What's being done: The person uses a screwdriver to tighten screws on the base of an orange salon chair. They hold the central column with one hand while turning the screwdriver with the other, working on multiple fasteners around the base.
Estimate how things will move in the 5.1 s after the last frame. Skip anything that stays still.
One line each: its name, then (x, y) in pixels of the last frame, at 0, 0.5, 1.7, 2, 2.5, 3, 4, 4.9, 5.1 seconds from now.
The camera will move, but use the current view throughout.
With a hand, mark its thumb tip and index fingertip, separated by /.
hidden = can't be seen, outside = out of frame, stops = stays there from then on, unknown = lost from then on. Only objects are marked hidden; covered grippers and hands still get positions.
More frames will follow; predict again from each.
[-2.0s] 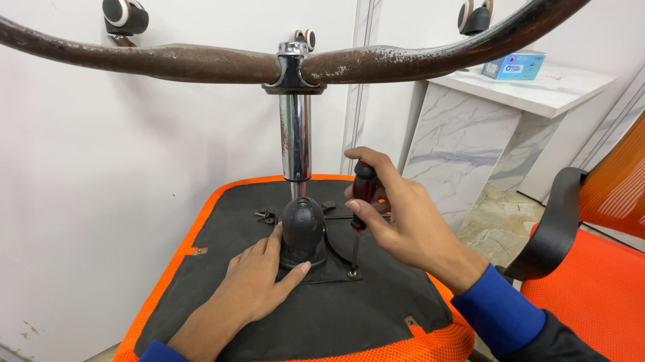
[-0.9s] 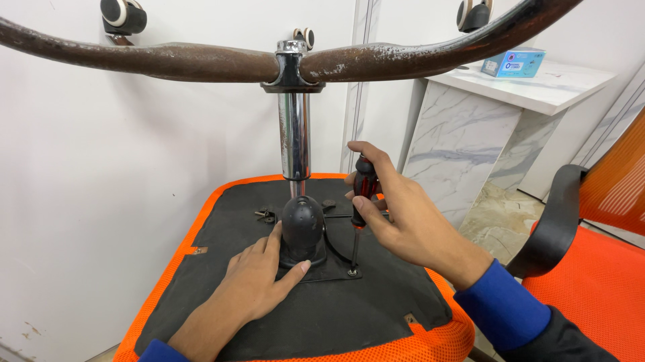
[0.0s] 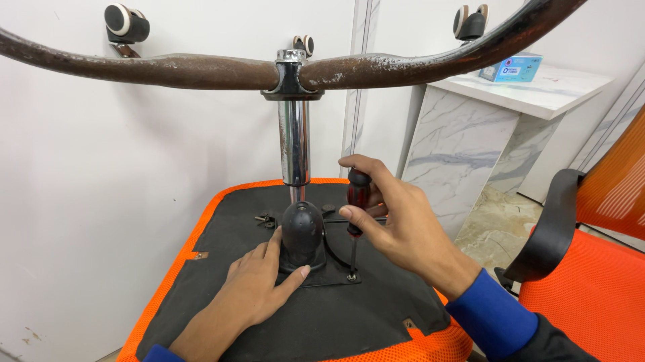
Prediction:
red and black screwdriver: (356, 213) (356, 215) (362, 210) (360, 211) (359, 212) (358, 210) (363, 210) (393, 260) (381, 276)
right hand: (344, 211)/(346, 161) (345, 207)/(348, 164) (354, 203)/(358, 158) (349, 210)/(351, 161) (351, 204)/(354, 160) (352, 200)/(347, 152) (346, 204)/(359, 159) (382, 206)/(366, 220) (355, 222)/(354, 242)

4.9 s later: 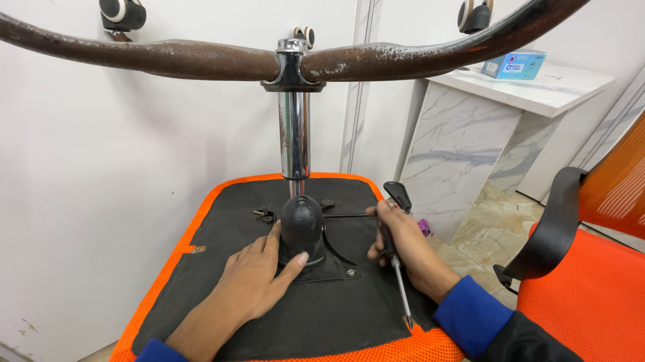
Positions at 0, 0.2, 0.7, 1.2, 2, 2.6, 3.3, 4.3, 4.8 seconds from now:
red and black screwdriver: (393, 256) (381, 272) (383, 278) (382, 282) stops
metal screw: hidden hidden hidden hidden hidden (255, 225) (236, 267) hidden hidden
left hand: (303, 256)/(274, 223) (298, 263)/(279, 224) (267, 231)/(254, 198) (270, 223)/(275, 205) (268, 217)/(258, 207) (269, 224)/(261, 220) (248, 275)/(259, 258) (290, 185)/(287, 200) (277, 198)/(286, 206)
right hand: (384, 202)/(367, 215) (356, 218)/(354, 238) (355, 223)/(353, 238) (351, 230)/(351, 235) stops

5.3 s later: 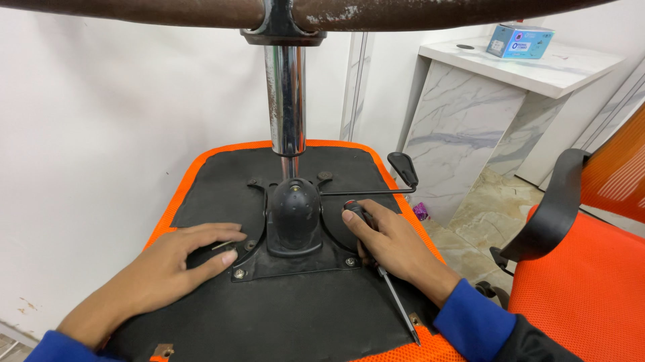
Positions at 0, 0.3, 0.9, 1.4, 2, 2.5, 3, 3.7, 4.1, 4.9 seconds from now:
red and black screwdriver: (380, 268) (380, 267) (381, 268) (381, 268) (381, 267) (397, 236) (387, 241) (385, 242) stops
metal screw: (224, 244) (211, 256) (214, 242) (193, 230) stops
metal screw: hidden hidden hidden hidden (204, 249) (207, 253) (215, 251) (149, 271) (143, 263) (188, 304)
silver washer: hidden hidden hidden hidden hidden hidden hidden (153, 271) (166, 283) (192, 308)
left hand: (235, 256)/(240, 236) (222, 268)/(227, 258) (216, 244)/(226, 231) (213, 263)/(213, 259) (204, 252)/(212, 243) (207, 261)/(210, 252) (210, 265)/(210, 251) (150, 282)/(151, 267) (139, 264)/(140, 258) (189, 314)/(185, 302)
right hand: (347, 214)/(347, 215) (347, 214)/(347, 214) (347, 215)/(347, 215) (347, 215)/(349, 212) (347, 213)/(350, 214) (401, 176)/(383, 186) (381, 191)/(374, 198) (376, 193)/(373, 197) (373, 194)/(369, 201) (370, 198)/(367, 203)

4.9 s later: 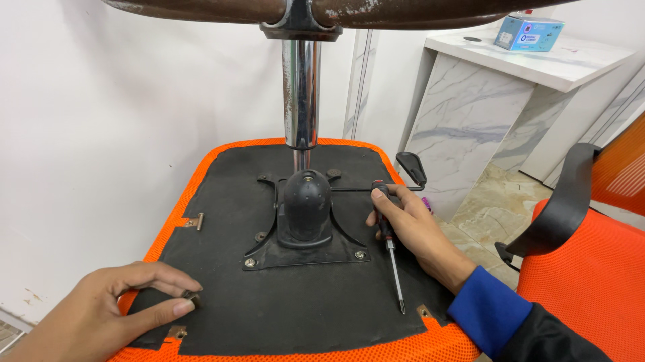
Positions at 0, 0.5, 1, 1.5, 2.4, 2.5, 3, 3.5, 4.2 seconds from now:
metal screw: (190, 297) (172, 331) (169, 320) (167, 329) (172, 325) (172, 325) (171, 328) (181, 315) (184, 318)
silver washer: (195, 301) hidden hidden hidden hidden hidden hidden (185, 317) (185, 320)
left hand: (192, 307)/(188, 295) (160, 342)/(177, 323) (163, 331)/(173, 308) (154, 338)/(171, 316) (159, 337)/(175, 316) (158, 337)/(175, 316) (160, 338)/(175, 318) (185, 331)/(193, 307) (185, 338)/(187, 315)

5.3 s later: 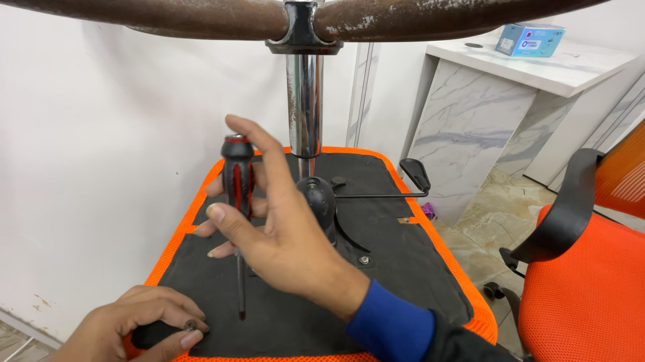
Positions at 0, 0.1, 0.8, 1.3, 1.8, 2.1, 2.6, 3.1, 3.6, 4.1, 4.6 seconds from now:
red and black screwdriver: (239, 211) (228, 227) (300, 202) (324, 240) (321, 232) (329, 224) (320, 254) (321, 258) (311, 266) (305, 262) (309, 261)
metal screw: (190, 326) (189, 325) (197, 316) (202, 307) (203, 294) (208, 289) (205, 284) (195, 286) (191, 295) (187, 303) (183, 312)
left hand: (193, 338)/(189, 326) (196, 334)/(184, 329) (208, 320)/(200, 320) (208, 310)/(203, 314) (214, 294)/(212, 297) (219, 288)/(214, 297) (210, 295)/(213, 291) (206, 288)/(207, 275) (206, 309)/(213, 296) (201, 333)/(211, 324) (188, 321)/(193, 305)
right hand: (218, 212)/(235, 125) (209, 213)/(229, 138) (274, 201)/(295, 215) (309, 246)/(319, 237) (316, 234)/(324, 225) (325, 227)/(333, 220) (299, 267)/(316, 251) (295, 275)/(317, 259) (284, 288)/(296, 250) (282, 279)/(296, 253) (281, 282)/(295, 257)

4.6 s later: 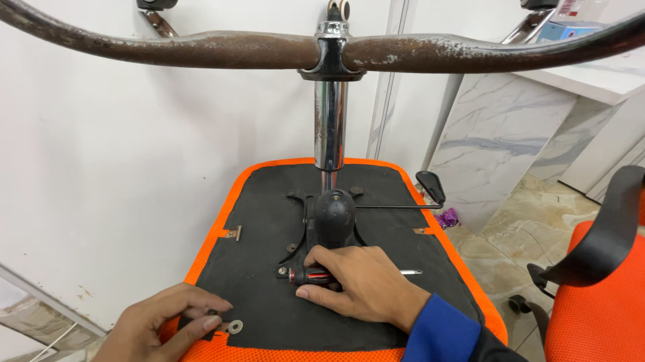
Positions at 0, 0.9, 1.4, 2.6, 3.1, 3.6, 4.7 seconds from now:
red and black screwdriver: (328, 276) (293, 332) (284, 329) (283, 329) (287, 304) (286, 234) (219, 250)
metal screw: (211, 314) (205, 301) (207, 302) (219, 310) (222, 312) (225, 314) hidden
left hand: (214, 323)/(219, 308) (204, 311)/(209, 295) (208, 314)/(211, 298) (219, 321)/(221, 305) (225, 325)/(229, 318) (230, 323)/(238, 307) (231, 320)/(229, 306)
right hand: (302, 295)/(314, 270) (277, 354)/(249, 335) (278, 356)/(236, 331) (273, 354)/(243, 331) (266, 319)/(261, 300) (282, 261)/(280, 185) (187, 252)/(198, 182)

